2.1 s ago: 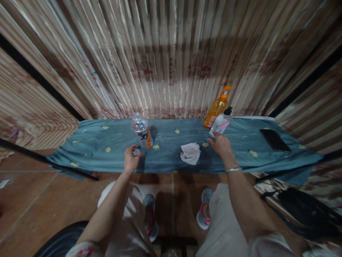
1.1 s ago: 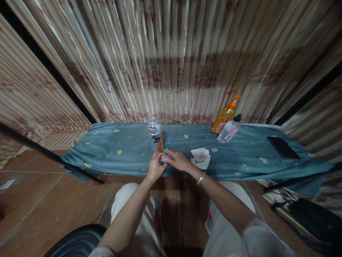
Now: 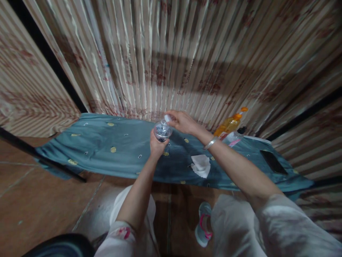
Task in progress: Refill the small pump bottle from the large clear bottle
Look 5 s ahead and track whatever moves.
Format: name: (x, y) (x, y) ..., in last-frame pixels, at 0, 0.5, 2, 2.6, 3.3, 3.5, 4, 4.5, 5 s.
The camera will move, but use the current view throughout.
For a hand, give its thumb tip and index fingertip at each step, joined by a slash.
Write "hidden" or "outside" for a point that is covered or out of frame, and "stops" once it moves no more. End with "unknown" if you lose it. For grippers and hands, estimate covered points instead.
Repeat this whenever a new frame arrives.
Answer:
large clear bottle with orange label: (162, 133) (172, 137) (173, 139) (172, 138) (174, 140) (179, 143) (182, 142) (176, 145) (185, 147)
white bottle cap: (168, 118) (181, 127) (182, 129) (182, 127) (176, 123) (181, 125) (185, 125) (193, 131) (202, 139)
white tissue: (201, 166) (201, 166) (201, 166) (201, 166) (199, 162) (198, 157) (197, 138) (187, 135) (188, 132)
left hand: (168, 139)/(155, 127) (175, 144)/(166, 129) (175, 147)/(168, 131) (175, 146)/(167, 130) (181, 146)/(169, 131) (185, 149)/(174, 133) (188, 148)/(178, 137) (181, 148)/(179, 139) (190, 155)/(184, 138)
right hand: (169, 123)/(163, 117) (183, 130)/(175, 124) (182, 134)/(183, 129) (178, 130)/(185, 129) (198, 167)/(198, 160) (203, 161)/(199, 159) (195, 138)/(191, 130) (184, 145)/(178, 141) (190, 130)/(192, 134)

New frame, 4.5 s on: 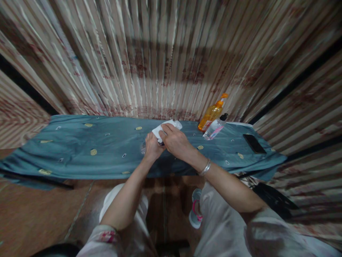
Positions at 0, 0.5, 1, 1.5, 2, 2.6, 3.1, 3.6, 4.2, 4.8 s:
large clear bottle with orange label: (160, 140) (168, 141) (157, 135) (161, 136) (154, 134) (150, 132) (160, 132) (156, 131) stops
white bottle cap: (174, 124) (183, 131) (153, 112) (158, 113) (138, 113) (128, 116) (149, 115) (144, 116) (132, 121) (145, 118)
white tissue: (166, 128) (167, 125) (172, 148) (174, 140) (174, 148) (166, 156) (175, 142) (171, 138) (172, 151) (177, 146)
left hand: (165, 143)/(161, 133) (173, 148)/(165, 132) (163, 134)/(153, 130) (163, 132)/(158, 129) (147, 127)/(147, 128) (150, 127)/(141, 128) (164, 134)/(155, 133) (161, 133)/(155, 133) (150, 128)/(150, 130) (163, 137)/(152, 128)
right hand: (163, 140)/(158, 136) (169, 123)/(173, 127) (168, 142)/(167, 148) (171, 145)/(169, 135) (173, 140)/(171, 141) (168, 146)/(167, 148) (173, 147)/(171, 138) (169, 148)/(164, 138) (174, 142)/(172, 142) (179, 140)/(179, 141)

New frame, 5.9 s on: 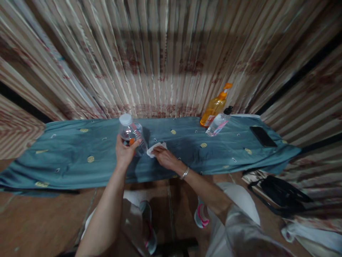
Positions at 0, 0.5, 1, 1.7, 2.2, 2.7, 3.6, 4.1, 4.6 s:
white tissue: (156, 149) (174, 132) (214, 148) (168, 150) (170, 154) stops
black smartphone: (263, 136) (263, 136) (263, 136) (263, 136) (263, 136) (263, 136) (267, 137) (263, 136) (273, 147)
left hand: (141, 139)/(129, 132) (138, 139)/(125, 132) (140, 140)/(125, 131) (142, 144)/(128, 134) (138, 152)/(113, 141) (221, 236)/(218, 196) (192, 198)/(193, 192) (195, 196)/(195, 190) (208, 196)/(206, 192)
right hand: (159, 151)/(152, 149) (171, 137)/(167, 137) (217, 151)/(211, 149) (172, 153)/(164, 150) (177, 158)/(172, 151) (198, 201)/(181, 182) (266, 142)/(278, 139) (261, 140)/(272, 140) (269, 149)/(279, 153)

